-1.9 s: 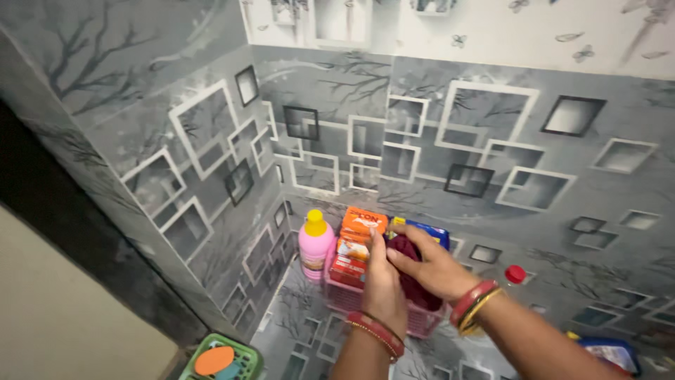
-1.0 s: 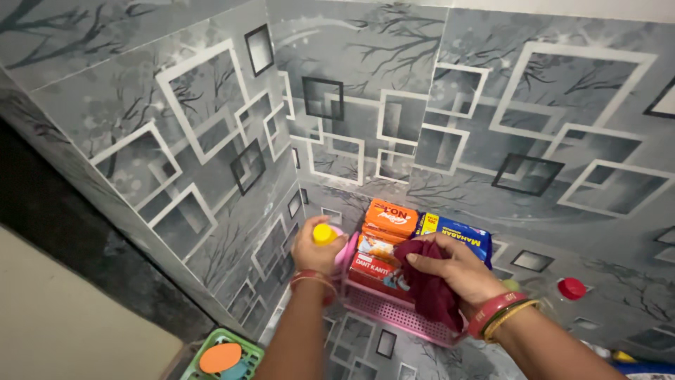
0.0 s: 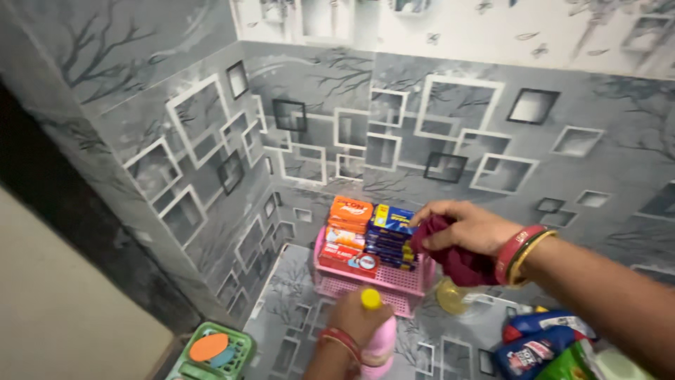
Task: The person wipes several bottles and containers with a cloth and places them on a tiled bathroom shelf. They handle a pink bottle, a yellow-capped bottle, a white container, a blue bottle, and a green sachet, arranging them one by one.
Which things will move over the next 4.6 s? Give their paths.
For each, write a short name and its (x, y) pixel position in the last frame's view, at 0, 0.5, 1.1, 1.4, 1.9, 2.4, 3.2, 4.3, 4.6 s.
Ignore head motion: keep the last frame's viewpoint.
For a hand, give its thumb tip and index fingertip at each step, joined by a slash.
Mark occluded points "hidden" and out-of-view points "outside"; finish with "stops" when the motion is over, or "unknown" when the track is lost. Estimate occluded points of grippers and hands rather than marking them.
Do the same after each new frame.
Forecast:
maroon cloth: (454, 255) (534, 305) (493, 344) (496, 339) (531, 318) (543, 294) (541, 304) (489, 280) (533, 292)
pink bottle with yellow cap: (378, 336) (468, 336) (465, 321) (465, 318) (497, 311) (515, 293) (513, 299) (467, 278) (475, 274)
clear bottle with red cap: (454, 296) (454, 296) (454, 296) (454, 296) (454, 296) (454, 296) (489, 288) (454, 315) (471, 314)
left hand: (392, 307)/(378, 300) (490, 329)/(468, 310) (486, 357)/(445, 304) (488, 345)/(451, 311) (518, 361)/(499, 332) (516, 351)/(498, 331) (504, 284)/(492, 266) (450, 314)/(450, 290) (471, 314)/(470, 292)
right hand: (430, 247)/(417, 229) (507, 301)/(515, 288) (473, 337)/(469, 295) (473, 319)/(478, 294) (515, 305)/(523, 287) (541, 286)/(537, 267) (518, 283)/(526, 271) (474, 257)/(478, 247) (518, 283)/(515, 257)

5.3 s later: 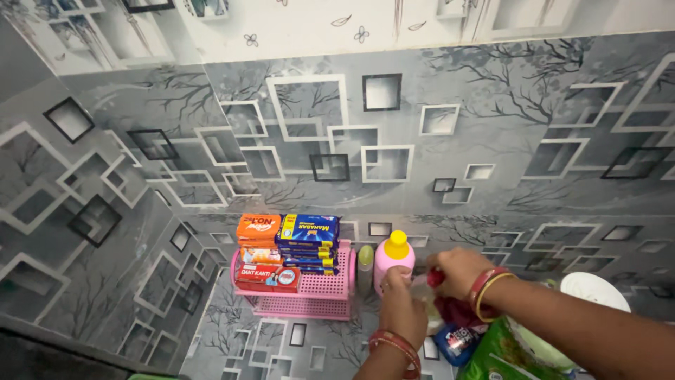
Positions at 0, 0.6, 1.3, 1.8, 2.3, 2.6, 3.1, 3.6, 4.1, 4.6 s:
maroon cloth: (456, 310) (452, 276) (447, 237) (440, 230) (561, 251) (622, 338) (618, 343) (602, 334) (582, 308) (569, 184)
clear bottle with red cap: (427, 301) (427, 277) (437, 276) stops
pale green ribbed bottle: (538, 343) (538, 343) (538, 343) (538, 343) (538, 343) (538, 343) (556, 342) (552, 338) (540, 325) (495, 297)
yellow bottle cap: (571, 331) (571, 331) (571, 331) (571, 331) (571, 331) (571, 331) (570, 327) (560, 320) (550, 304) (490, 206)
left hand: (420, 299)/(405, 273) (411, 307)/(402, 284) (417, 274)/(414, 274) (388, 199)/(441, 205) (576, 253)/(572, 264) (542, 301)/(539, 288) (566, 361)/(539, 309) (586, 366)/(528, 300) (586, 329)/(526, 283) (541, 272)/(458, 226)
right hand: (439, 293)/(430, 272) (443, 255)/(437, 247) (425, 221)/(446, 206) (422, 238)/(414, 211) (530, 222)/(538, 213) (579, 322)/(562, 292) (583, 337)/(558, 306) (577, 326)/(556, 299) (557, 304)/(533, 275) (520, 161)/(509, 150)

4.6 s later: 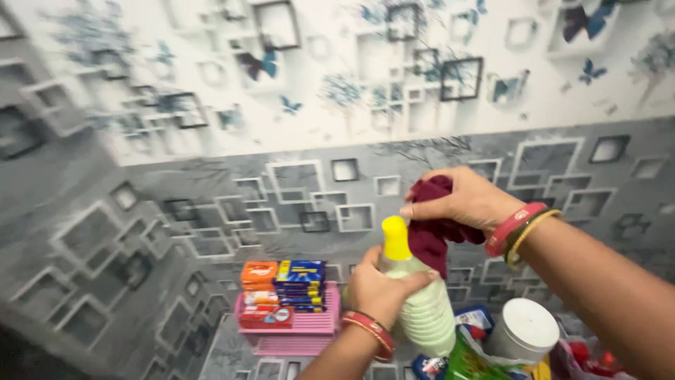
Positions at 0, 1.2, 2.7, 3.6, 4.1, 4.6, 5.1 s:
maroon cloth: (435, 224) (306, 345) (315, 337) (326, 338) (343, 310) (341, 314) (371, 333)
pale green ribbed bottle: (420, 301) (201, 341) (215, 344) (218, 326) (222, 315) (233, 295) (232, 302)
yellow bottle cap: (395, 237) (151, 274) (207, 322) (217, 308) (220, 299) (233, 281) (232, 282)
left hand: (430, 276)/(391, 253) (178, 298)/(169, 290) (226, 327)/(194, 329) (224, 311)/(211, 316) (217, 309)/(205, 314) (224, 304)/(218, 300) (236, 316)/(238, 317)
right hand: (405, 212)/(407, 205) (294, 314)/(294, 314) (321, 305)/(318, 311) (339, 300)/(335, 305) (352, 284)/(345, 290) (348, 288)/(340, 294) (380, 307)/(377, 310)

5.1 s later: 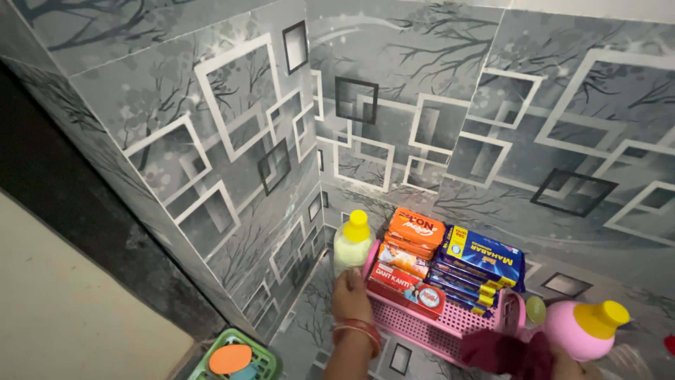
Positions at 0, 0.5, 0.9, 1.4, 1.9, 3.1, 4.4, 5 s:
maroon cloth: (508, 355) (497, 356) (497, 357) (502, 361) outside outside outside outside
pale green ribbed bottle: (351, 250) (350, 250) (349, 247) (338, 296) outside outside outside outside
yellow bottle cap: (356, 225) (353, 226) (350, 226) (335, 269) (486, 356) outside outside outside
left hand: (355, 270)/(352, 269) (367, 259)/(338, 256) (367, 222)/(341, 211) (352, 269)/(328, 266) (528, 374)/(494, 360) outside outside outside/(605, 379)
right hand: (538, 330)/(524, 329) (522, 331)/(511, 329) (520, 333)/(511, 330) (538, 345)/(538, 338) outside outside outside outside

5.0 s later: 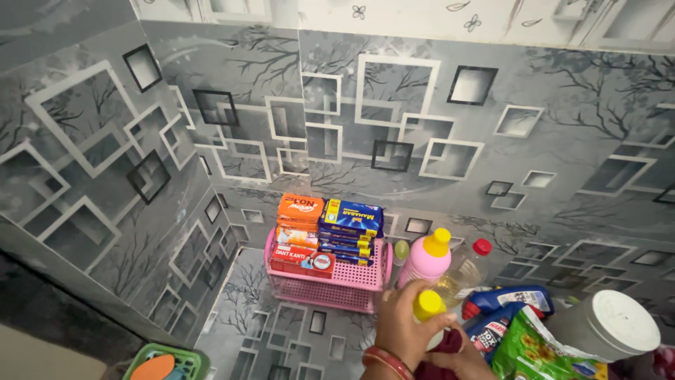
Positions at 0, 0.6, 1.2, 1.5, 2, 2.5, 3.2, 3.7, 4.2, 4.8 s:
maroon cloth: (443, 354) (489, 307) (444, 330) (434, 367) (446, 305) hidden hidden hidden hidden outside
pale green ribbed bottle: (427, 327) (436, 328) (432, 322) (436, 326) (425, 315) (426, 331) (427, 317) (420, 297) (410, 298) (403, 298)
yellow bottle cap: (428, 305) (440, 310) (439, 297) (441, 303) (427, 292) (432, 311) (451, 288) (433, 278) (423, 276) (416, 275)
left hand: (451, 317)/(427, 282) (447, 324)/(425, 290) (439, 321)/(423, 291) (437, 329)/(433, 301) (437, 311)/(424, 283) (446, 328)/(427, 296) (396, 359)/(383, 338) (400, 359)/(389, 339) (396, 372)/(383, 343) outside/(359, 362)
right hand: (429, 358)/(432, 319) (497, 299)/(494, 289) (460, 304)/(441, 298) (441, 320)/(431, 320) (461, 313)/(453, 304) (406, 368)/(428, 362) (409, 323)/(452, 309) (402, 312)/(439, 293) (400, 328)/(430, 293) (391, 357)/(396, 348)

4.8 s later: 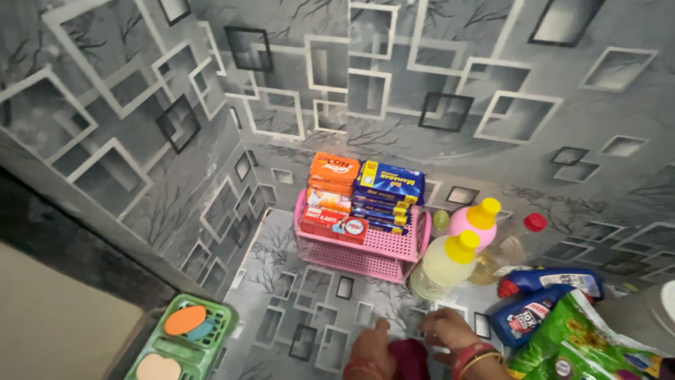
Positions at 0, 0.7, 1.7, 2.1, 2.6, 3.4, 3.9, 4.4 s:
maroon cloth: (409, 359) (422, 227) outside outside outside outside outside (569, 280)
white lidded container: (649, 315) (649, 315) (649, 315) (649, 315) (649, 315) (668, 321) outside (553, 354)
left hand: (385, 355)/(385, 328) (397, 227)/(375, 233) outside outside outside outside (638, 258)/(615, 262) (479, 230)/(486, 223)
right hand: (420, 326)/(424, 318) (436, 213)/(424, 205) outside outside outside outside outside (571, 371)/(536, 256)

